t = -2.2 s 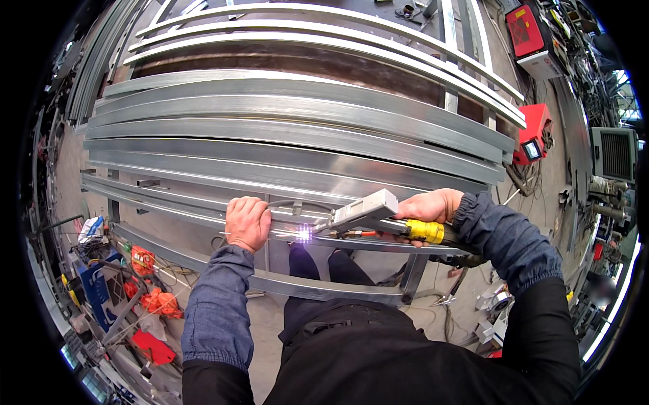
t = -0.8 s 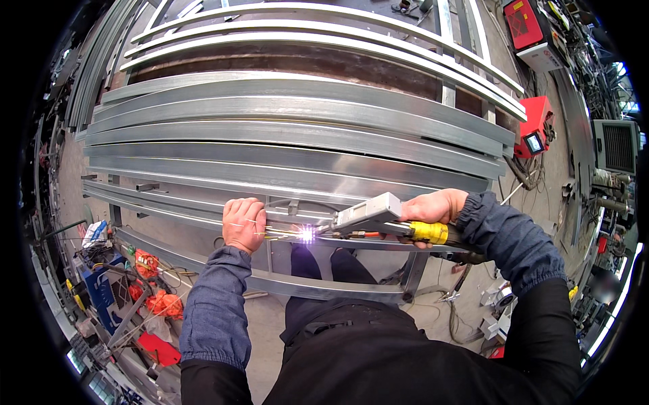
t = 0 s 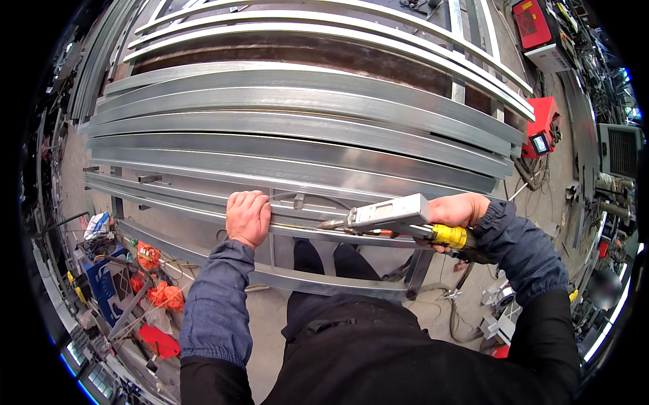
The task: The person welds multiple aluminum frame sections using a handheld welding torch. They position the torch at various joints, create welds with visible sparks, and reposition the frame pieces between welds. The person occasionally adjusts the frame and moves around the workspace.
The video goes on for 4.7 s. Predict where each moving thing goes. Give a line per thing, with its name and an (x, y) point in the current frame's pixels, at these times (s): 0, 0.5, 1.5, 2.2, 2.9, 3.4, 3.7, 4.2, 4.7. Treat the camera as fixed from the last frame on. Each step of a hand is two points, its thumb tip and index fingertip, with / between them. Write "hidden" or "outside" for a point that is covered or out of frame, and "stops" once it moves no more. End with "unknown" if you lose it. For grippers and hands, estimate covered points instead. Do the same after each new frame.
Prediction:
handheld laser welding torch with yellow grip: (404, 218) (389, 216) (387, 218) (392, 222) (425, 309) (439, 354) (460, 342) (497, 314) (495, 299)
left hand: (269, 205)/(266, 199) (269, 205)/(266, 199) (268, 205)/(266, 199) (268, 205)/(266, 199) (264, 203)/(263, 200) (267, 198)/(266, 182) (383, 265)/(396, 251) (460, 254)/(474, 235) (455, 246)/(470, 233)
right hand: (414, 227)/(410, 242) (397, 221)/(384, 237) (393, 219)/(397, 239) (399, 221)/(393, 240) (431, 325)/(421, 308) (440, 369)/(442, 350) (462, 355)/(466, 335) (503, 325)/(498, 307) (503, 309)/(496, 293)

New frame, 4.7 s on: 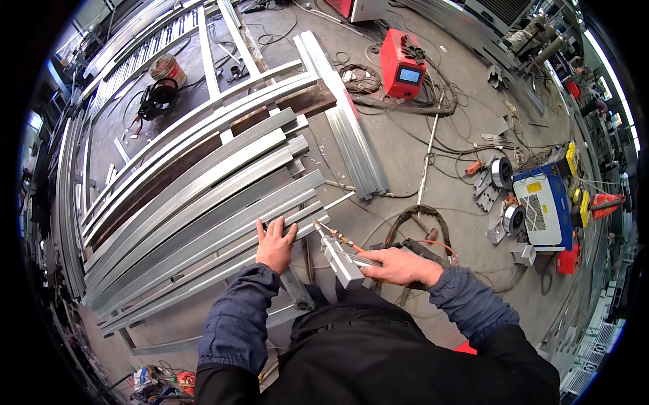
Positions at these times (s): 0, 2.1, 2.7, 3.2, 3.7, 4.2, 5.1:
right hand: (362, 272)/(357, 258) (356, 258)/(353, 253) stops

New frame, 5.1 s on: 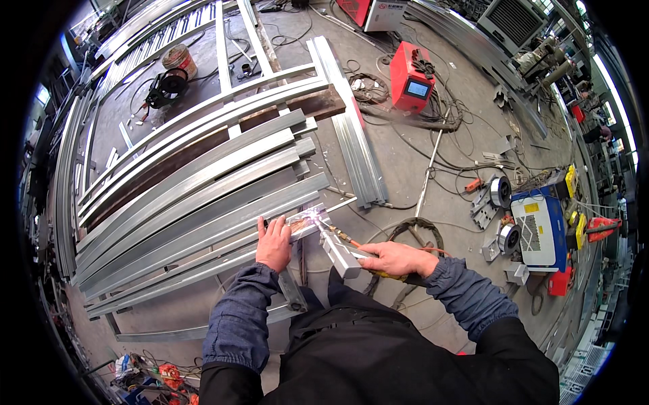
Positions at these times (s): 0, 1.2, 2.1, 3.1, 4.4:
handheld laser welding torch with yellow grip: (346, 259) hidden (323, 237) (217, 215) (243, 213)
left hand: (289, 245)/(287, 231) (289, 246)/(287, 231) (345, 306)/(352, 276) (186, 294)/(191, 275) (201, 257)/(210, 231)
right hand: (359, 262)/(355, 258) (361, 262)/(356, 258) (342, 259)/(340, 228) (192, 234)/(220, 201) (226, 215)/(235, 217)

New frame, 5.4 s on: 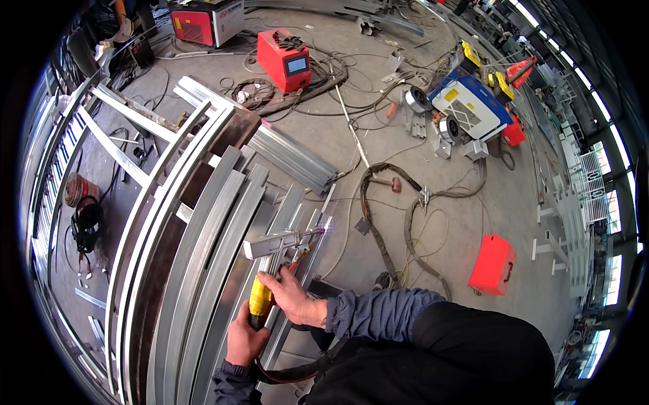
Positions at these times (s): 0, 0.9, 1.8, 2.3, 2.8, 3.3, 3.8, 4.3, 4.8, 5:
handheld laser welding torch with yellow grip: (266, 263) (265, 264) (267, 265) (266, 266) (265, 268) (265, 270) (261, 283) (155, 311) outside outside
left hand: (265, 328)/(253, 301) (265, 331)/(252, 303) (267, 334)/(251, 305) (266, 335)/(252, 306) (267, 337)/(252, 309) (268, 339)/(252, 311) (274, 353)/(255, 324) (270, 382)/(233, 365) outside outside
right hand: (262, 273)/(262, 271) (261, 275)/(261, 274) (262, 278)/(262, 273) (262, 279)/(262, 278) (261, 282)/(262, 277) (261, 282)/(261, 281) (261, 298)/(261, 286) (313, 393)/(271, 341) (402, 402)/outside (413, 397)/outside

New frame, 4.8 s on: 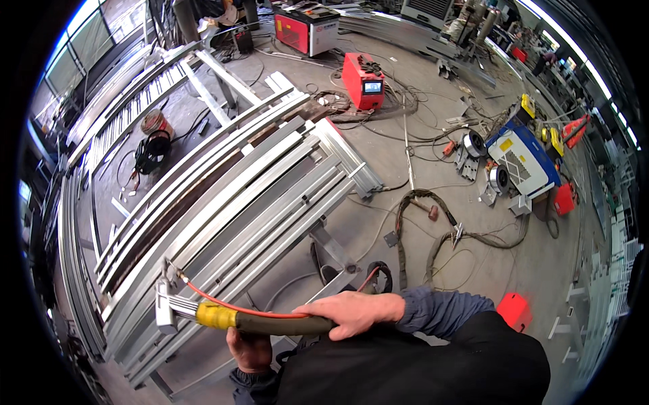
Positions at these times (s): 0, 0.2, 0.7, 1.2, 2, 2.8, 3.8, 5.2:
handheld laser welding torch with yellow grip: (188, 308) (221, 368) (273, 316) (305, 278) (323, 270) stops
long silver metal channel section: (241, 280) (241, 280) (241, 280) (241, 280) (241, 280) (215, 318) (221, 302) (273, 253)
left hand: (229, 330)/(240, 308) (266, 364)/(269, 336) (309, 316)/(314, 309) (319, 400)/(318, 397) (235, 390)/(224, 381) (191, 331)/(186, 318) (196, 340)/(186, 323) (265, 279)/(256, 261)
right hand: (333, 333)/(294, 311) (347, 339)/(305, 323) (353, 295)/(333, 287) (329, 272)/(324, 266) (294, 284)/(281, 267) (276, 267)/(255, 253) (266, 265)/(249, 250) (313, 237)/(297, 234)

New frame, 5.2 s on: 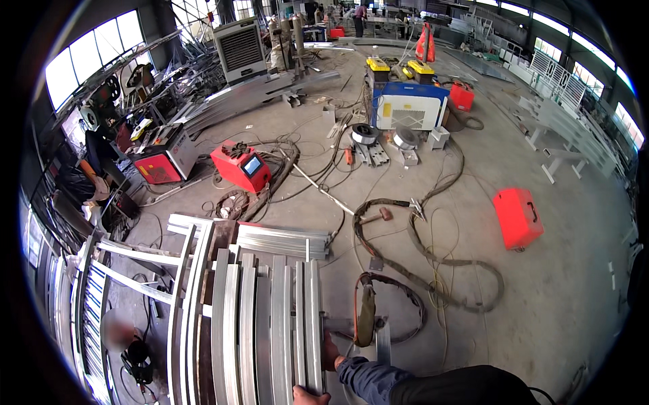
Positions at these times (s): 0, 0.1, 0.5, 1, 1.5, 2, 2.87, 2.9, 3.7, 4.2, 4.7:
long silver metal channel section: (310, 370) (306, 373) (290, 388) outside outside outside outside outside outside outside outside
left hand: (329, 394)/(307, 389) (324, 400)/(304, 396) outside outside outside outside outside outside outside outside outside
right hand: (324, 328)/(310, 337) (324, 330)/(317, 338) (317, 369)/(311, 369) (303, 395)/(280, 400) (306, 384)/(280, 386) (314, 368)/(296, 377) (337, 358)/(356, 356) (336, 358)/(357, 354) (327, 365)/(356, 343) (327, 371)/(356, 346) (364, 394)/(361, 385)

